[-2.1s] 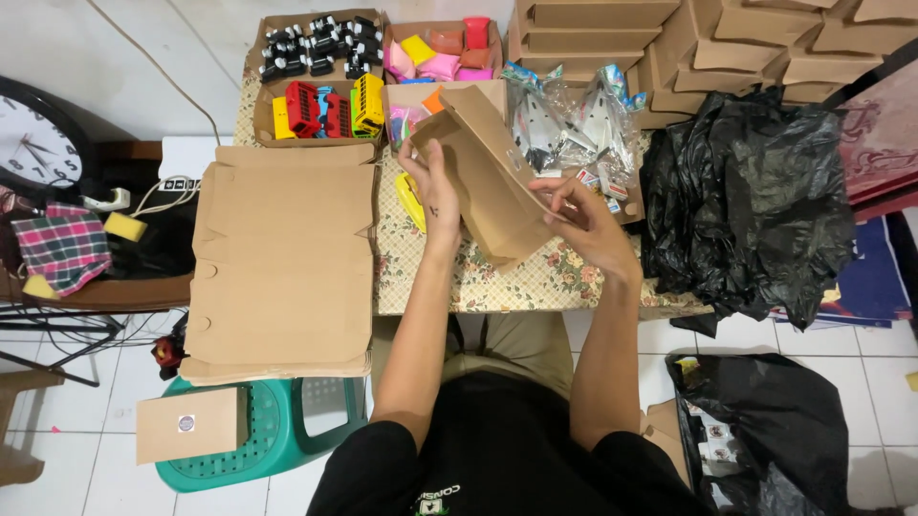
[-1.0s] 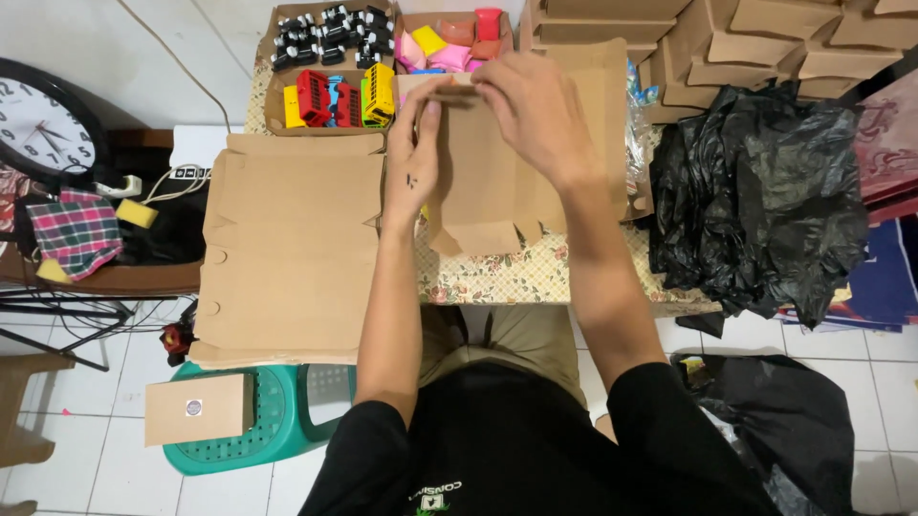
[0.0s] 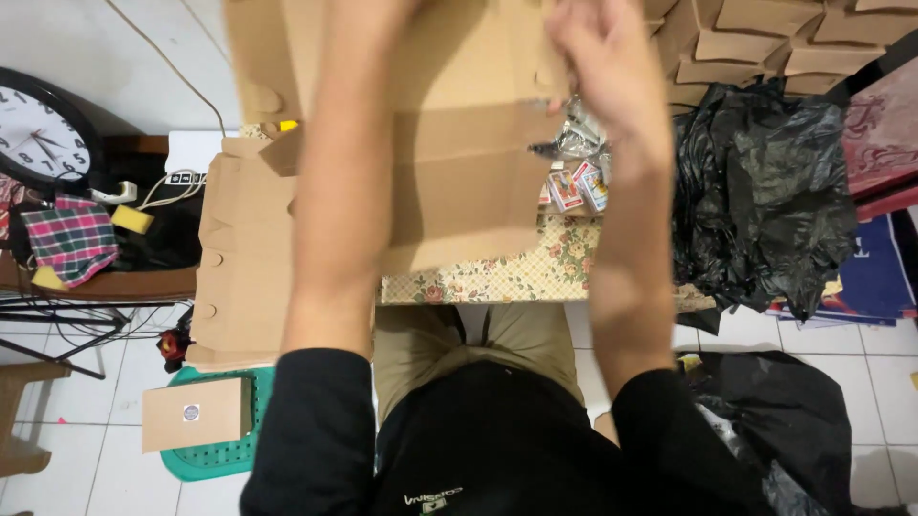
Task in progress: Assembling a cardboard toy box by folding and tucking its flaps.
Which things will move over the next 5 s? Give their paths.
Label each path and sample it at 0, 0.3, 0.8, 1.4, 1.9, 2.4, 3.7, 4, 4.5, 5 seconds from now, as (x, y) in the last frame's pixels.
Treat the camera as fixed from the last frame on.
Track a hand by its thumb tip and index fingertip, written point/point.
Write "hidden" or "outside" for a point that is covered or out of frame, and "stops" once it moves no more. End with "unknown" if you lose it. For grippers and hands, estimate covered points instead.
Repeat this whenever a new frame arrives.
brown cardboard folding box: (423, 107) (434, 130) (430, 169) (443, 181) (435, 161) (426, 163) (434, 162) (439, 162) (433, 165) (426, 170)
left hand: (450, 45)/(453, 30) (508, 73)/(517, 65) (529, 142)/(521, 111) (528, 142)/(520, 134) (515, 105)/(509, 94) (493, 108)/(492, 102) (504, 119)/(503, 109) (512, 119)/(510, 109) (507, 121)/(507, 110) (495, 131)/(499, 124)
right hand: (551, 24)/(553, 21) (540, 122)/(573, 74) (534, 167)/(552, 138) (556, 151)/(557, 123) (527, 113)/(527, 102) (516, 107)/(515, 102) (520, 121)/(522, 120) (525, 125)/(526, 122) (525, 121)/(527, 119) (516, 135)/(516, 136)

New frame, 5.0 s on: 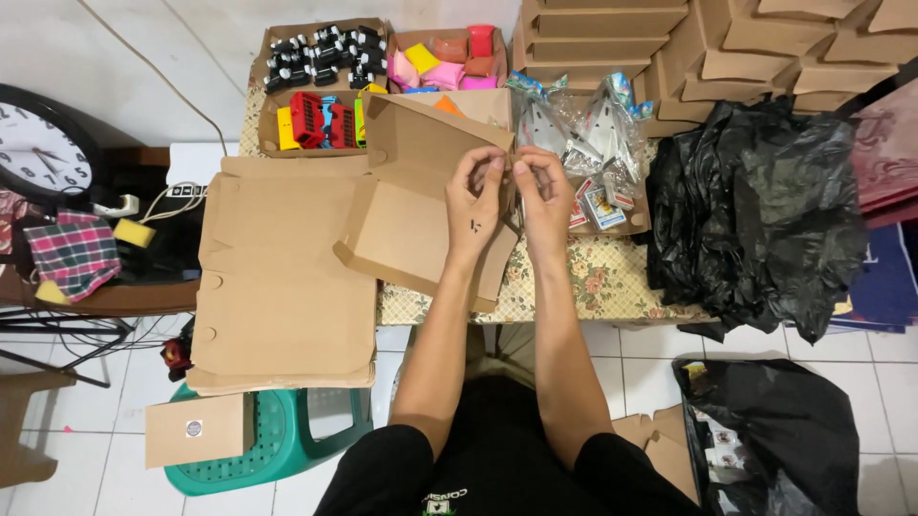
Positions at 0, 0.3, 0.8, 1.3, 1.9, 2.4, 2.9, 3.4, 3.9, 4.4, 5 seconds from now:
brown cardboard folding box: (427, 198) (428, 199) (425, 201) (426, 192) (429, 196) (496, 197) (499, 213) (533, 221) (539, 228) (546, 229) (548, 228)
left hand: (498, 158)/(502, 151) (508, 161)/(506, 150) (504, 156)/(498, 144) (522, 154)/(517, 153) (512, 154)/(514, 141) (385, 129)/(364, 103) (435, 149)/(427, 121) (476, 167)/(461, 122) (456, 138)/(460, 135) (480, 151)/(470, 138) (471, 151)/(460, 140)
right hand: (520, 162)/(520, 163) (525, 163)/(522, 161) (525, 162)/(520, 156) (529, 163)/(529, 141) (502, 177)/(531, 129) (592, 130)/(585, 105) (561, 126)/(561, 103) (470, 141)/(471, 125) (499, 147)/(510, 129) (495, 152)/(499, 138) (497, 153)/(499, 143)

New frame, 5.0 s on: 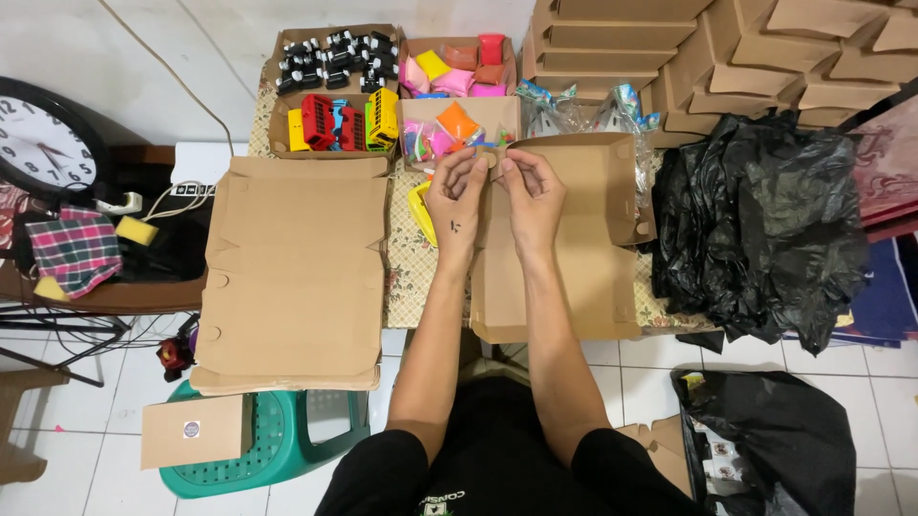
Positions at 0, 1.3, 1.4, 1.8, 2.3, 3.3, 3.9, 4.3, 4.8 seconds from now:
brown cardboard folding box: (556, 236) (554, 238) (553, 237) (555, 237) (558, 233) (557, 233) (544, 217) (528, 197) (555, 151)
left hand: (483, 159)/(471, 148) (486, 165)/(480, 156) (486, 164)/(480, 154) (492, 173)/(487, 157) (490, 171)/(492, 163) (474, 171)/(478, 146) (491, 185)/(475, 136) (467, 169)/(449, 131) (477, 188)/(453, 148)
right hand: (508, 161)/(510, 152) (496, 161)/(498, 148) (494, 161)/(497, 147) (503, 159)/(501, 146) (501, 162)/(505, 145) (498, 157)/(499, 167) (535, 146)/(520, 140) (591, 166)/(622, 134) (634, 165)/(652, 152)

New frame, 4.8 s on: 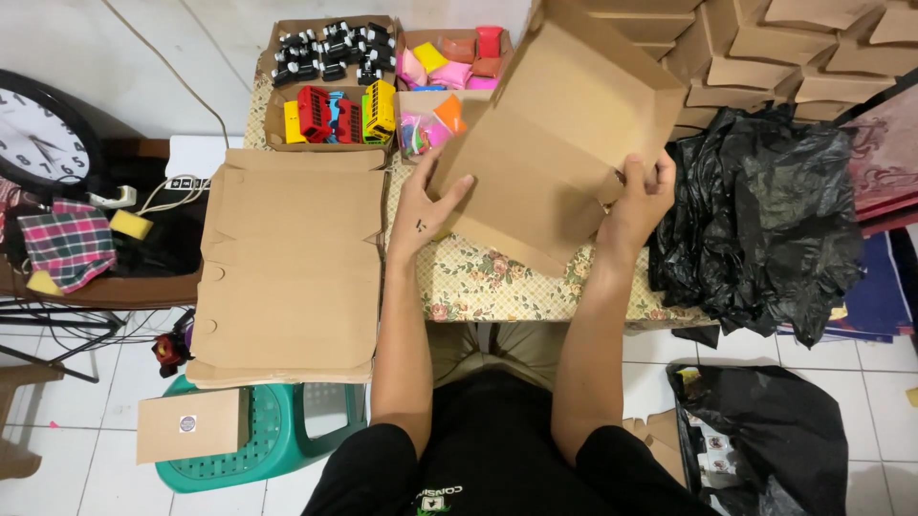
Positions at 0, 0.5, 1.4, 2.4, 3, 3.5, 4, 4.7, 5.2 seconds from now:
brown cardboard folding box: (552, 140) (507, 126) (475, 203) (469, 223) stops
left hand: (474, 178)/(450, 138) (379, 105)/(350, 90) (542, 97)/(514, 116) (541, 153)/(544, 150) (535, 142)/(529, 139) (556, 149)/(554, 143) (550, 156)/(546, 145) (546, 157)/(549, 148) (540, 157)/(542, 148)
right hand: (631, 155)/(650, 143) (601, 173)/(644, 142) (556, 180)/(555, 129) (565, 157)/(566, 145) (556, 148)/(552, 149) (565, 147)/(560, 146) (556, 148)/(558, 145) (550, 157)/(559, 154) (554, 161)/(557, 156)

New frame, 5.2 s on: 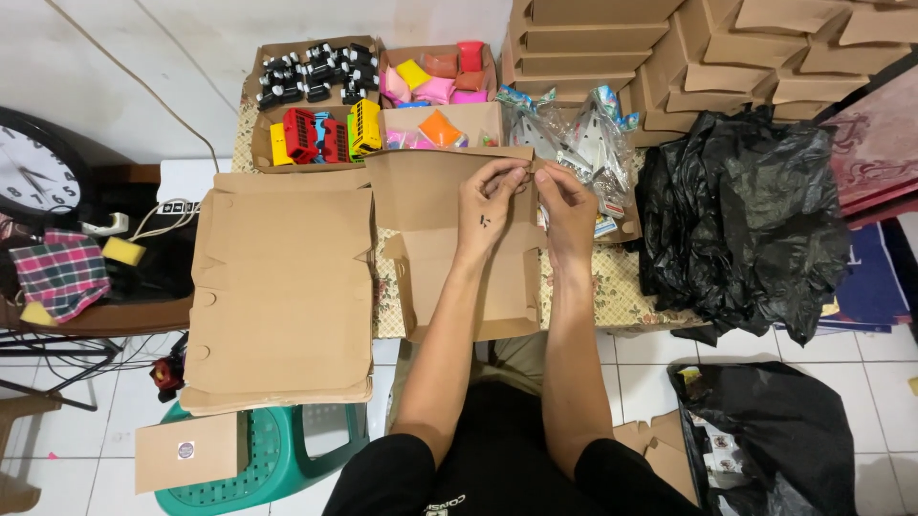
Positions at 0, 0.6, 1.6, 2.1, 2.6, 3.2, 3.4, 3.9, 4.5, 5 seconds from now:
brown cardboard folding box: (456, 239) (455, 240) (455, 243) (456, 239) (478, 234) (506, 227) (508, 233) (517, 235) (522, 242) (523, 246)
left hand: (524, 169)/(524, 160) (520, 168)/(522, 164) (531, 176)/(525, 179) (529, 165)/(522, 176) (520, 180)/(519, 171) (425, 173)/(418, 150) (424, 180)/(420, 158) (441, 173)/(440, 157) (436, 171)/(438, 162) (455, 166)/(453, 162)
right hand: (537, 173)/(540, 167) (536, 173)/(540, 167) (527, 176)/(539, 169) (526, 189)/(540, 170) (545, 182)/(555, 158) (585, 166)/(601, 139) (522, 168)/(523, 140) (448, 153)/(447, 150) (466, 160)/(471, 127) (473, 170)/(475, 161)

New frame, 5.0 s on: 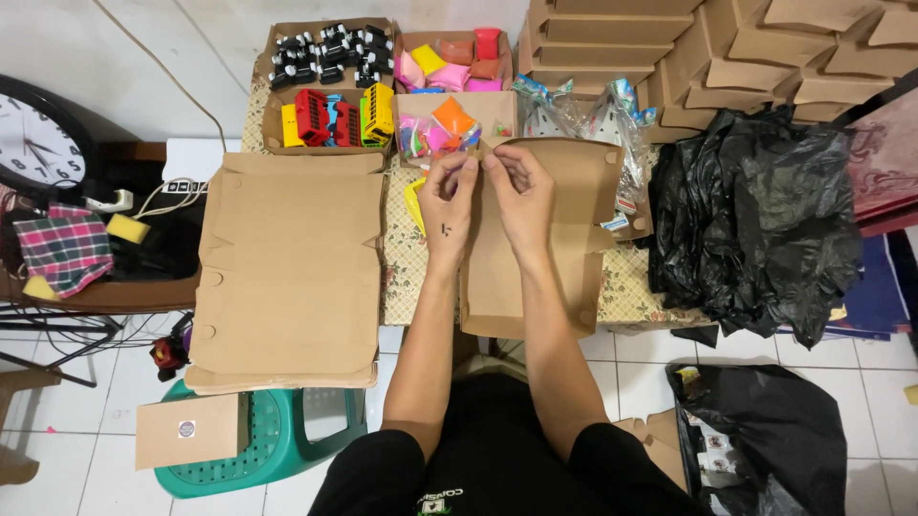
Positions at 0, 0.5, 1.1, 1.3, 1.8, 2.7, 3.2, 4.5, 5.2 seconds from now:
brown cardboard folding box: (536, 236) (540, 238) (528, 222) (529, 225) (533, 227) (538, 228) (526, 228) (534, 176) (499, 170)
left hand: (472, 153)/(469, 149) (478, 156)/(476, 155) (451, 150)/(451, 151) (456, 157)/(452, 155) (462, 157)/(458, 155) (463, 161)/(465, 149) (461, 156)/(445, 138) (456, 185)/(445, 166) (428, 168)/(420, 141)
right hand: (489, 157)/(492, 148) (494, 161)/(499, 154) (464, 151)/(468, 141) (467, 155)/(469, 146) (472, 155)/(474, 144) (475, 160)/(474, 153) (485, 177)/(477, 153) (642, 145)/(658, 129) (554, 181)/(571, 160)

